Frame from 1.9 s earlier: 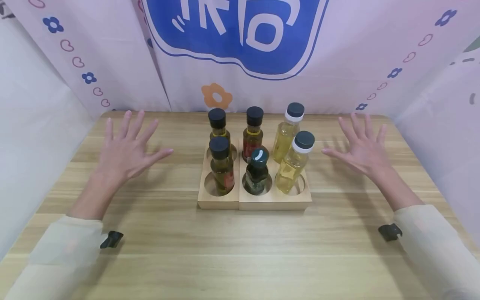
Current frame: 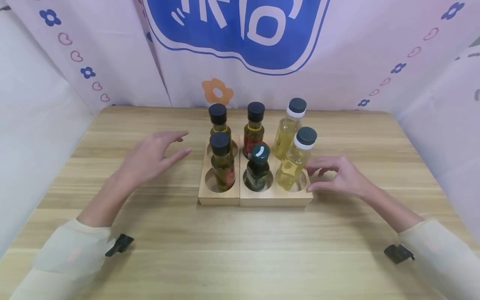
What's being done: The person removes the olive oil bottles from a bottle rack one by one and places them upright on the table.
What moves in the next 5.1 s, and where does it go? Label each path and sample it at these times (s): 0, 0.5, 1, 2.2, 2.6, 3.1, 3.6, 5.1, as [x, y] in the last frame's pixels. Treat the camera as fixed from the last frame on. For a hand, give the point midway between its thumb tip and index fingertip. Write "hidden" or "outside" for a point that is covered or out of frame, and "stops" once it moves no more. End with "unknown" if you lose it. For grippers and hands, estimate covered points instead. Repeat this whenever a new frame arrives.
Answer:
olive oil bottle with red label and black cap: [223, 164] [223, 164] [223, 164] [222, 163] [222, 162] [220, 160] [216, 155] [190, 141]
left hand: [183, 142] [194, 142] [209, 147] [216, 145] [217, 144] [214, 141] [208, 129] [175, 104]

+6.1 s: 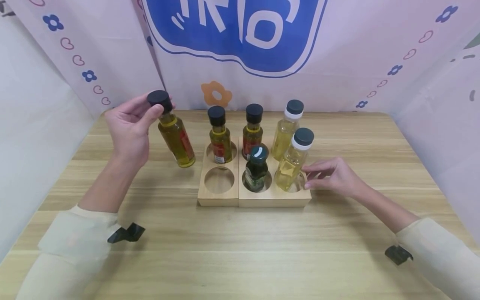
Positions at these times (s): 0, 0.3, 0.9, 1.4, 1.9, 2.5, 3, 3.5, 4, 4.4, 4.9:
olive oil bottle with red label and black cap: [173, 132] [170, 129] [170, 128] [172, 124] [171, 122] [169, 117] stops
left hand: [156, 97] [153, 97] [151, 96] [155, 94] [155, 92] [151, 88] [152, 86] [153, 88] [152, 87] [146, 82] [179, 95]

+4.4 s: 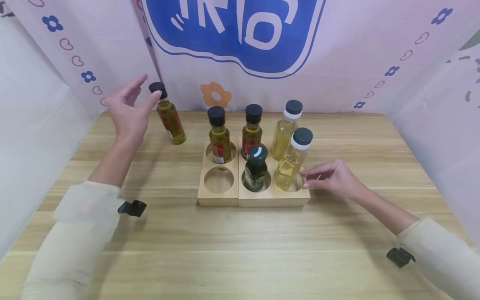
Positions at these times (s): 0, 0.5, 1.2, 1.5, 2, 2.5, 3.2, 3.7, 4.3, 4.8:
left hand: [146, 83] [179, 95] [208, 115] [210, 116] [211, 117] [211, 116] [211, 116] [210, 114] [208, 105] [205, 100]

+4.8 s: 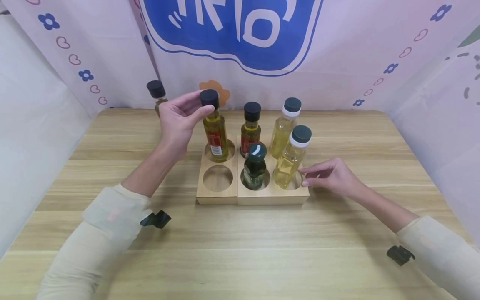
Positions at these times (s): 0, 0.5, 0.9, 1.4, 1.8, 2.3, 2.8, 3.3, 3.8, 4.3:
olive oil bottle with red label and black cap: [215, 127] [213, 123] [211, 118] [209, 113] [205, 108] [200, 104] [197, 100] [195, 97] [196, 99] [198, 104]
left hand: [203, 99] [202, 94] [201, 89] [197, 82] [192, 75] [187, 70] [183, 66] [182, 65] [186, 70] [187, 76]

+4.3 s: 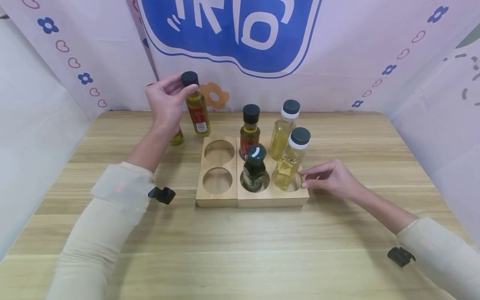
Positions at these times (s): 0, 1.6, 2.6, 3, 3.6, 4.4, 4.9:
left hand: [186, 78] [187, 85] [184, 86] [184, 87] [185, 82] [193, 78] [206, 93]

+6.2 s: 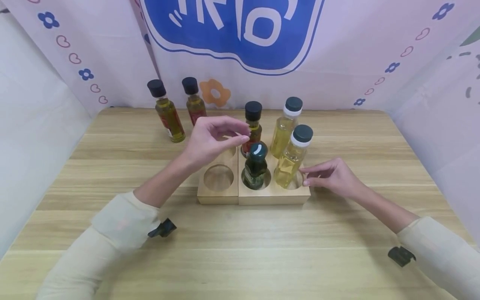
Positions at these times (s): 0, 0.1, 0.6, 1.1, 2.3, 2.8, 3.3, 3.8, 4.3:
dark green olive oil bottle with glossy cap: [256, 166] [256, 166] [256, 166] [256, 167] [256, 167] [255, 165] [253, 162] [252, 156] [246, 150]
left hand: [241, 134] [243, 137] [253, 149] [256, 153] [257, 152] [254, 149] [252, 143] [249, 136] [242, 128]

